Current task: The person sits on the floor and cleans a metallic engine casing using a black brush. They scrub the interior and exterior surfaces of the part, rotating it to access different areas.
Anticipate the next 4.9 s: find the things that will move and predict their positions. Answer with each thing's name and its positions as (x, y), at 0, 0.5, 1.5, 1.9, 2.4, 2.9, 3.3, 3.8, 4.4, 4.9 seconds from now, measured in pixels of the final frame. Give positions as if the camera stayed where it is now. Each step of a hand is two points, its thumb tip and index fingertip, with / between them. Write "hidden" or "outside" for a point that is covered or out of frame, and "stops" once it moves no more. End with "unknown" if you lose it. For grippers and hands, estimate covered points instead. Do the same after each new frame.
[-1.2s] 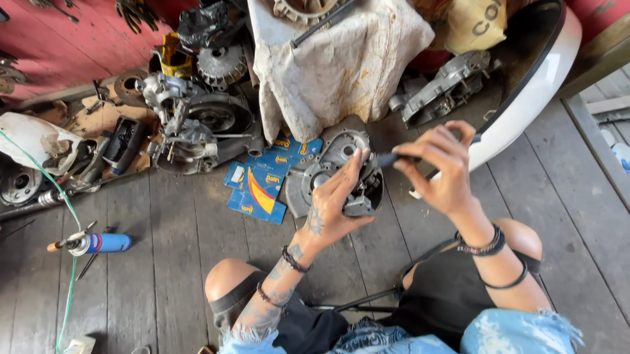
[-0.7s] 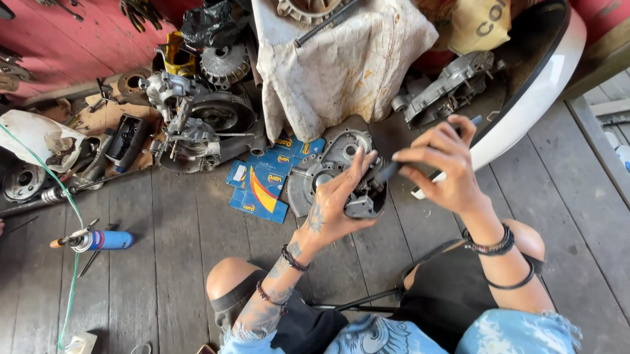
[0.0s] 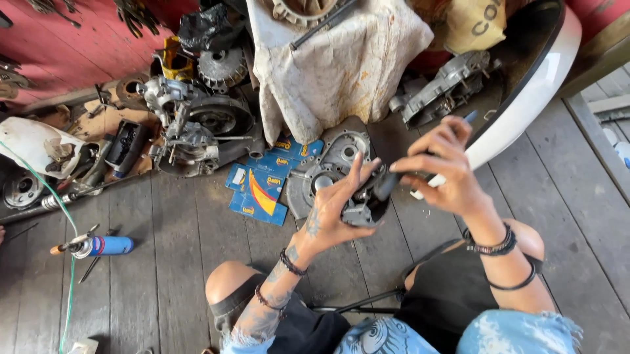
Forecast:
black brush: (423, 155) (422, 161) (436, 144) (434, 153) (432, 157) (435, 155) (438, 145) (436, 151) (438, 146) (422, 170)
right hand: (396, 178)/(394, 169) (401, 183)/(400, 170) (404, 164)/(406, 156) (404, 171)/(405, 164) (401, 174)/(400, 167) (401, 178)/(398, 168) (408, 161)/(410, 152) (406, 167)/(407, 158) (412, 159)/(413, 151) (394, 188)/(398, 183)

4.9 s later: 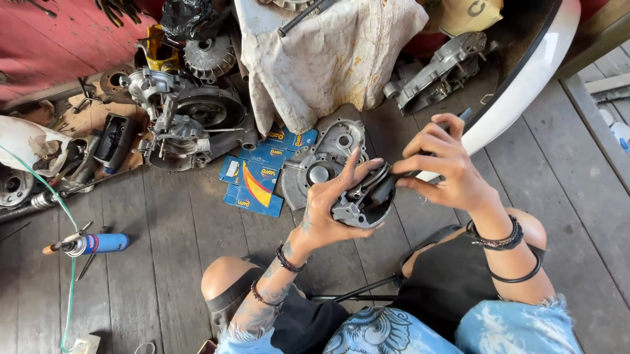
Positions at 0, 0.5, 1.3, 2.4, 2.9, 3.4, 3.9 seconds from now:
small metal engine casing: (364, 198) (361, 193) (354, 186) (365, 194) (362, 190) (358, 186) (347, 182)
black brush: (418, 159) (431, 158) (416, 168) (406, 177) (407, 179) (414, 172) (420, 160)
left hand: (384, 224)/(357, 149) (383, 218)/(349, 145) (374, 213)/(339, 146) (389, 216)/(366, 147) (388, 219)/(358, 141) (379, 213)/(346, 138) (372, 206)/(327, 135)
right hand: (390, 179)/(394, 173) (403, 183)/(405, 175) (389, 192)/(390, 184) (382, 204)/(381, 192) (382, 207)/(382, 197) (388, 201)/(389, 192) (392, 181)/(393, 171)

